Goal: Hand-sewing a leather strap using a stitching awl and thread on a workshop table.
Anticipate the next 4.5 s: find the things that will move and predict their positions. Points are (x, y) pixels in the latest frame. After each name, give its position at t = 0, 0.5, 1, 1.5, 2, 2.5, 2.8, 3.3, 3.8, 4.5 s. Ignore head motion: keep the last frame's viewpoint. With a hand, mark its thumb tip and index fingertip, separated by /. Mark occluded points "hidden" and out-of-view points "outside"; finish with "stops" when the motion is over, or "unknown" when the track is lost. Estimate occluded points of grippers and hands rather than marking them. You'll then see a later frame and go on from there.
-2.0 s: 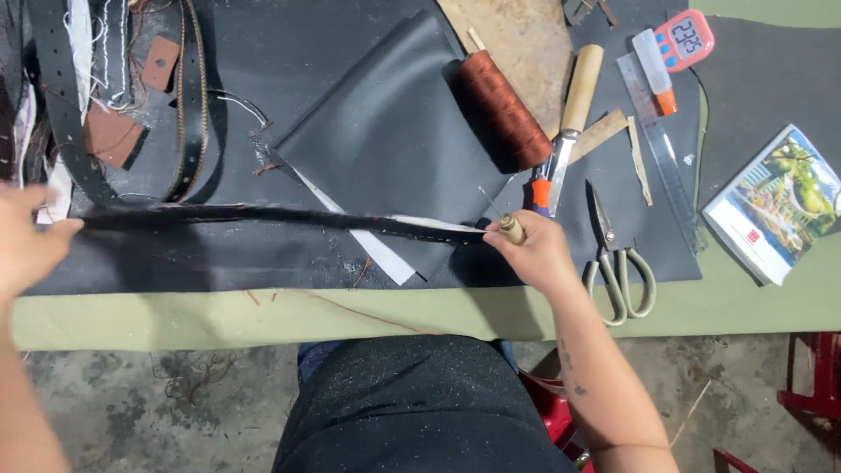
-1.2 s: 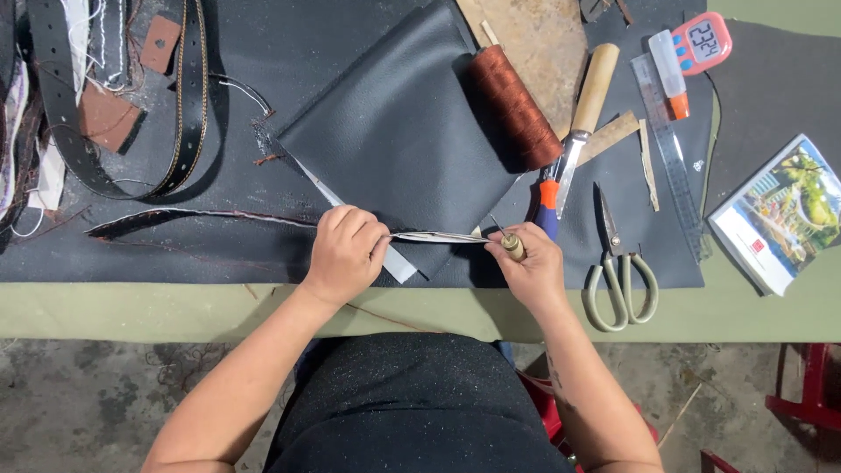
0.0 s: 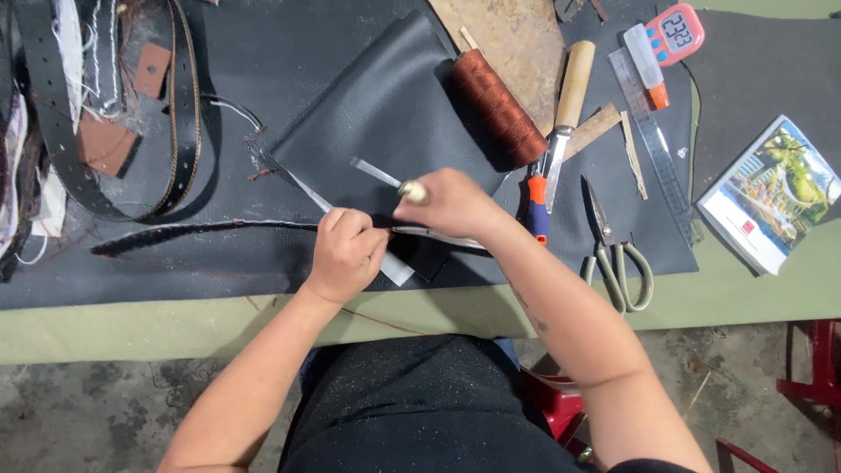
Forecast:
wooden-handled stitching awl: (410, 191) (395, 199) (399, 192) (419, 173) (600, 161) (390, 294) (385, 279) (418, 260) (395, 287) (473, 219)
length of brown thread: (373, 319) (365, 325) (367, 327) (369, 329) (347, 367) (301, 382) (311, 366) (305, 365) (306, 364) (349, 331)
right hand: (398, 211)/(413, 208) (384, 223)/(391, 220) (385, 222)/(385, 212) (399, 210)/(391, 188) (570, 210)/(516, 144) (410, 288)/(379, 280) (400, 275)/(395, 271) (418, 267)/(400, 258) (399, 278)/(390, 274) (438, 255)/(441, 253)

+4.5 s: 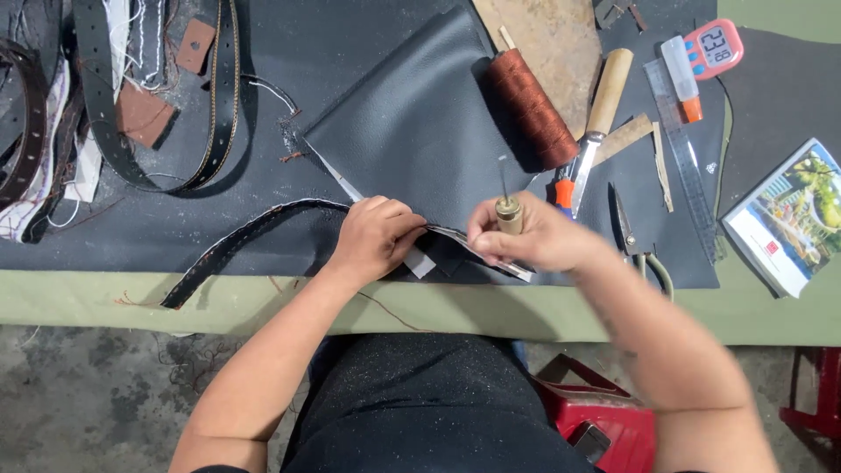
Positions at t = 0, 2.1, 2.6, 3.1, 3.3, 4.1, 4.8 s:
black leather strap with white lining: (326, 204) (335, 204) (334, 205) (348, 208) stops
wooden-handled stitching awl: (509, 213) hidden hidden (509, 226) (475, 228) (464, 231) (470, 271)
length of brown thread: (388, 310) hidden (701, 192) (717, 182) stops
left hand: (424, 224)/(419, 227) (424, 226)/(424, 226) (425, 224)/(424, 225) (439, 219)/(442, 211) (434, 221)/(438, 222) (439, 220)/(437, 227) (436, 217)/(439, 216)

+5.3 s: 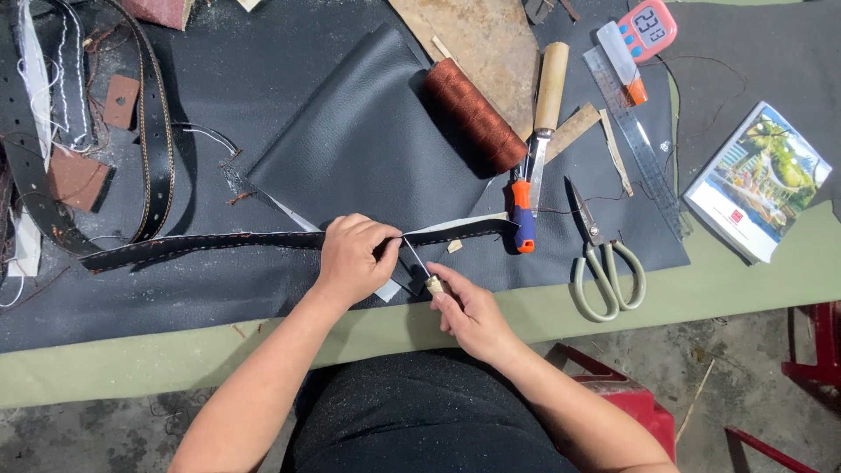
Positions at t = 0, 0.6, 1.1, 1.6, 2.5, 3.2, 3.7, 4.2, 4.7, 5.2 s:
black leather strap with white lining: (300, 239) (299, 239) (299, 238) (299, 237) (296, 234) (298, 233) (298, 232) (296, 232) (304, 251) (306, 265)
wooden-handled stitching awl: (434, 285) (434, 283) (433, 283) (433, 283) (433, 279) (432, 276) (433, 272) (423, 266) (422, 270) (425, 274)
left hand: (395, 238)/(397, 237) (397, 242)/(396, 236) (393, 241)/(395, 238) (394, 240)/(394, 237) (395, 241)/(393, 245) (396, 240)/(392, 247) (397, 242)/(392, 247) (397, 239)/(391, 249) (394, 247)/(378, 266) (396, 253)/(388, 248)
right hand: (441, 292)/(429, 266) (440, 291)/(426, 264) (441, 291)/(427, 265) (440, 292)/(426, 265) (438, 288)/(424, 260) (438, 284)/(423, 258) (436, 282)/(421, 257) (428, 271)/(415, 249) (432, 280)/(418, 256) (417, 281)/(412, 258)

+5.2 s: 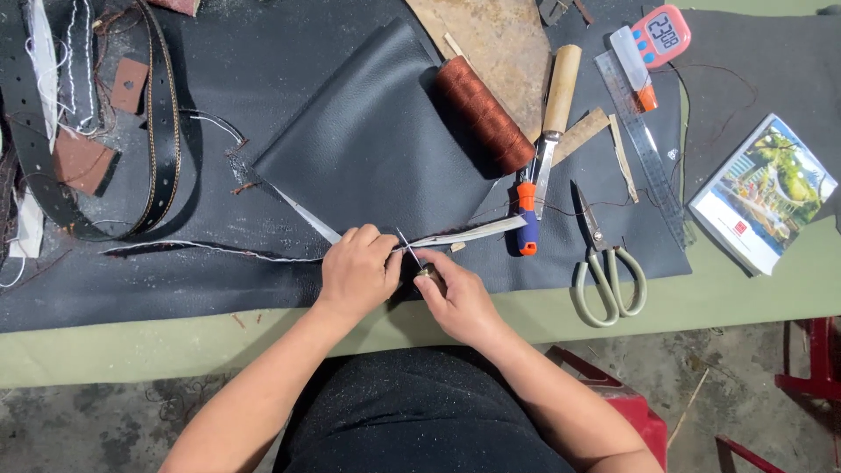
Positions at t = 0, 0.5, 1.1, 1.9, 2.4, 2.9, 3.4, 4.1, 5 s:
black leather strap with white lining: (309, 259) (309, 260) (307, 260) (305, 257) (307, 257) (306, 257) (307, 259) (330, 262) (333, 262)
length of brown thread: (670, 173) (670, 173) (670, 173) (670, 173) (670, 173) (670, 173) (670, 173) (629, 203) (632, 205)
left hand: (398, 251)/(391, 245) (397, 248)/(396, 244) (398, 250)/(399, 239) (401, 254)/(402, 235) (401, 254)/(401, 243) (401, 253)/(404, 232) (400, 256)/(402, 236) (414, 233)/(405, 239) (410, 224)/(411, 231)

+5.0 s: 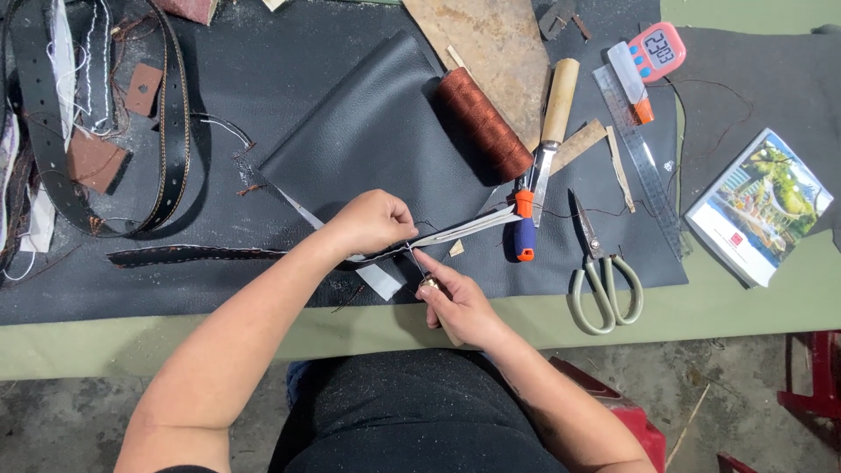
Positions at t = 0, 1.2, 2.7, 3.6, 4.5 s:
black leather strap with white lining: (334, 263) (311, 251) (324, 250) stops
wooden-handled stitching awl: (430, 282) (435, 283) (440, 281) (445, 282) (450, 283)
length of brown thread: (624, 212) (590, 191) stops
left hand: (410, 228)/(411, 235) (404, 246)/(405, 239) (409, 236)/(409, 236) stops
right hand: (427, 288)/(420, 253) (430, 286)/(423, 253) (432, 287)/(430, 256) (442, 288)/(432, 259) (447, 294)/(440, 264)

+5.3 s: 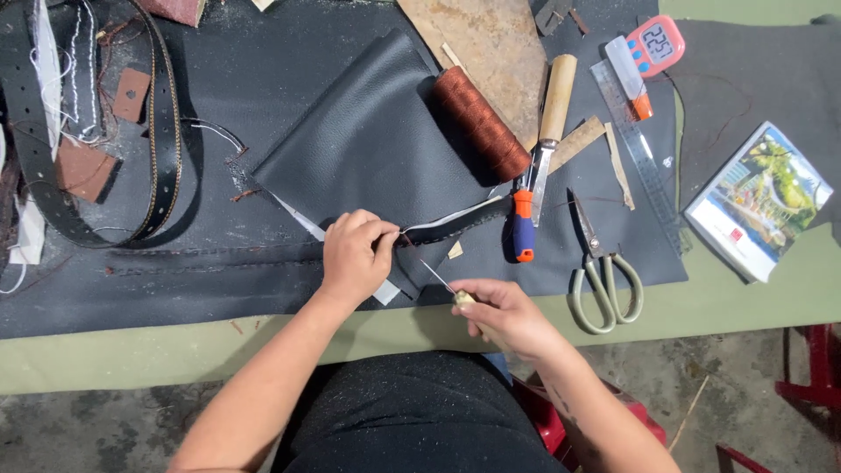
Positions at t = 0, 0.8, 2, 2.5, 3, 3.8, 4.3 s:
black leather strap with white lining: (310, 254) (312, 254) (316, 252) (310, 254) (286, 259) (290, 251) (444, 120)
wooden-handled stitching awl: (463, 298) (468, 294) outside hidden hidden (462, 269) (447, 290)
length of brown thread: (565, 204) (564, 206) (634, 247) hidden hidden hidden (543, 332)
left hand: (392, 231)/(394, 233) (400, 237)/(399, 233) (398, 238)/(399, 236) (397, 238)/(396, 234) (372, 258)/(370, 237) (254, 249)/(261, 252) (433, 118)/(454, 89)
right hand: (463, 309)/(449, 288) (467, 302)/(453, 284) outside unknown

